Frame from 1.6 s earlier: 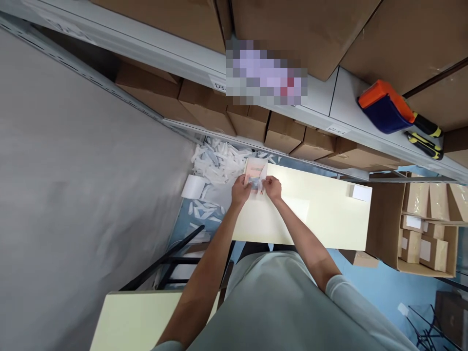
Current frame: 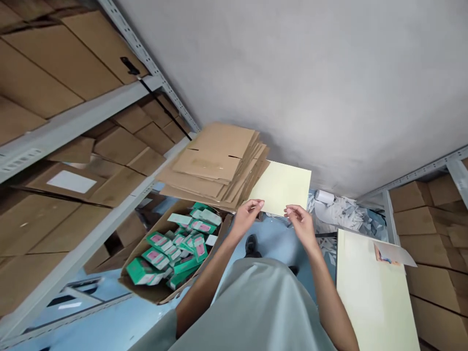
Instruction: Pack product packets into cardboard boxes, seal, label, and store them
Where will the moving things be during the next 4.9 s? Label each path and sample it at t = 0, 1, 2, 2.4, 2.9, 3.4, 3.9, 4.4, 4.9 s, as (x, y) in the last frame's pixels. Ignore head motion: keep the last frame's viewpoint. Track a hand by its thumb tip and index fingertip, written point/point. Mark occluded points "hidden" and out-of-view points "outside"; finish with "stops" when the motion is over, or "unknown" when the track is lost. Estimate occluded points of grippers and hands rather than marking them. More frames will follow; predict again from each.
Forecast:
brown cardboard box: (216, 153) (209, 152) (385, 275) outside outside outside outside outside outside
left hand: (263, 202)/(262, 207) (202, 178)/(199, 177) (377, 260)/(364, 249) (419, 308)/(424, 298) (431, 327)/(436, 319) (433, 339)/(427, 331) outside/(449, 346) outside outside
right hand: (287, 209)/(285, 208) (219, 176)/(225, 182) outside outside outside outside outside outside outside

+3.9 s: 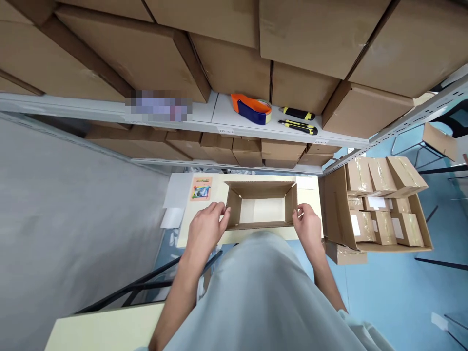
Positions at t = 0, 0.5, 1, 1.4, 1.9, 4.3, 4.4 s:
left hand: (230, 210)/(226, 217) (244, 229)/(240, 215) (247, 211)/(232, 183) (239, 212)/(239, 204) (241, 206)/(238, 203) unknown
right hand: (296, 212)/(295, 210) (271, 230)/(275, 216) (280, 210)/(294, 182) (286, 209)/(289, 203) (286, 205)/(286, 205) (282, 208)/(283, 200) (287, 205)/(285, 201)

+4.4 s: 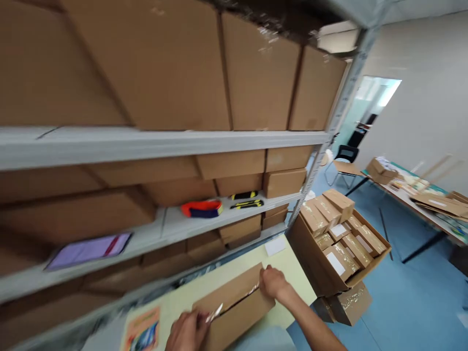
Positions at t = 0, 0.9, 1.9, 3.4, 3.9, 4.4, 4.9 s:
brown cardboard box: (233, 307) (216, 326) stops
orange and blue tape dispenser: (202, 209) (196, 212) (219, 305) outside (243, 307) (239, 301) (229, 313)
left hand: (212, 314)/(208, 318) (200, 231)/(200, 225) outside/(209, 347) outside outside (187, 340)/(192, 346) (182, 349)/outside
right hand: (265, 283)/(262, 279) (205, 220)/(204, 213) outside/(206, 334) outside (228, 338)/(246, 321) (228, 323)/(244, 309) (213, 336)/(236, 319)

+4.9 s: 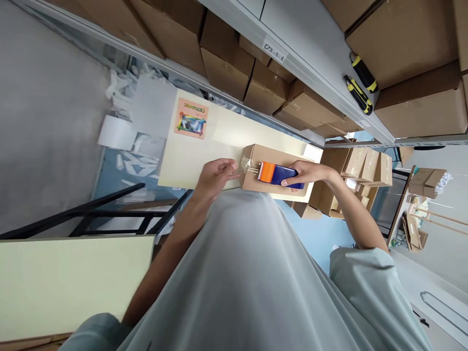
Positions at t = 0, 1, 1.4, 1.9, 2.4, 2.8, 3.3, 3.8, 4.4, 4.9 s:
brown cardboard box: (272, 171) (279, 174) (276, 173) (269, 170) (262, 168) (263, 168) (295, 178) (283, 180) (283, 180) (281, 174)
orange and blue tape dispenser: (281, 175) (282, 178) (307, 184) (336, 191) (326, 185) (313, 182) (328, 172) (327, 58) (323, 47) (323, 47)
left hand: (240, 165)/(237, 166) (255, 165)/(252, 161) (252, 165)/(248, 159) (249, 163)/(243, 158) (245, 163)/(240, 157) (248, 165)/(242, 158) (296, 169)/(297, 162) (327, 111)/(343, 93) (271, 140)/(263, 118) (270, 167)/(248, 147)
right hand: (282, 188)/(292, 188) (278, 195)/(290, 191) (309, 199)/(315, 196) (342, 196)/(344, 194) (331, 192)/(329, 190) (310, 193)/(312, 189) (330, 182)/(332, 177) (336, 97)/(335, 75) (318, 120)/(328, 102) (298, 171)/(311, 164)

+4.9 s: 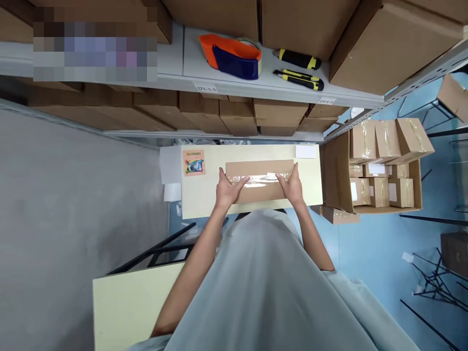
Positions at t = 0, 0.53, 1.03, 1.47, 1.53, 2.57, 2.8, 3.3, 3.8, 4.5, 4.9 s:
brown cardboard box: (260, 181) (262, 185) (258, 172) (258, 179) (257, 179) (252, 175) stops
left hand: (249, 178)/(228, 167) (216, 167)/(242, 171) (215, 176)/(229, 172) (215, 170)/(228, 173) (215, 167)/(227, 170) (212, 181)/(219, 183) (208, 186)/(210, 181) (156, 182)/(156, 181) (158, 170)/(159, 174) (200, 179)/(206, 174) (186, 178)/(193, 176)
right hand: (278, 172)/(296, 161) (306, 168)/(287, 165) (298, 178)/(289, 171) (295, 170)/(287, 172) (295, 168)/(286, 170) (294, 182)/(290, 183) (290, 181)/(294, 177) (170, 192)/(179, 179) (206, 167)/(207, 167) (203, 166)/(204, 167) (195, 171)/(195, 169)

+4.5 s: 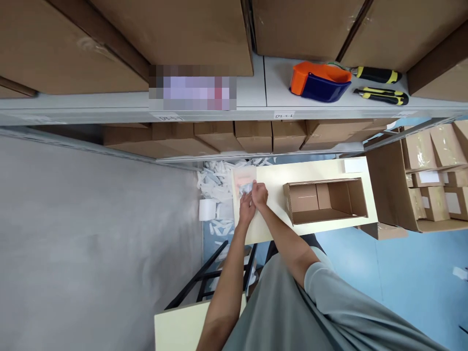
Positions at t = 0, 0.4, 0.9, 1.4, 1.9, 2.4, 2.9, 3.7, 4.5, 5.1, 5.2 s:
orange product packet in translucent wrap: (246, 182) (248, 182) (308, 214) (334, 197) (324, 202) (326, 198) (326, 198) hidden hidden hidden hidden
brown cardboard box: (325, 201) (325, 201) (325, 201) (325, 201) (325, 201) (328, 197) (329, 200) (322, 196) (317, 194) stops
left hand: (256, 199)/(258, 193) (249, 200)/(251, 196) (312, 221)/(308, 214) (331, 195)/(331, 193) (312, 200)/(312, 191) (302, 208)/(298, 192) (300, 219)/(302, 203) (315, 206)/(301, 196) (296, 196)/(290, 190) stops
right hand: (256, 185)/(256, 186) (254, 192)/(252, 190) (315, 213)/(307, 210) (342, 194)/(336, 193) (337, 195)/(329, 190) (352, 183)/(343, 177) (354, 174)/(349, 173) (342, 180)/(338, 181) (339, 191)/(340, 187) stops

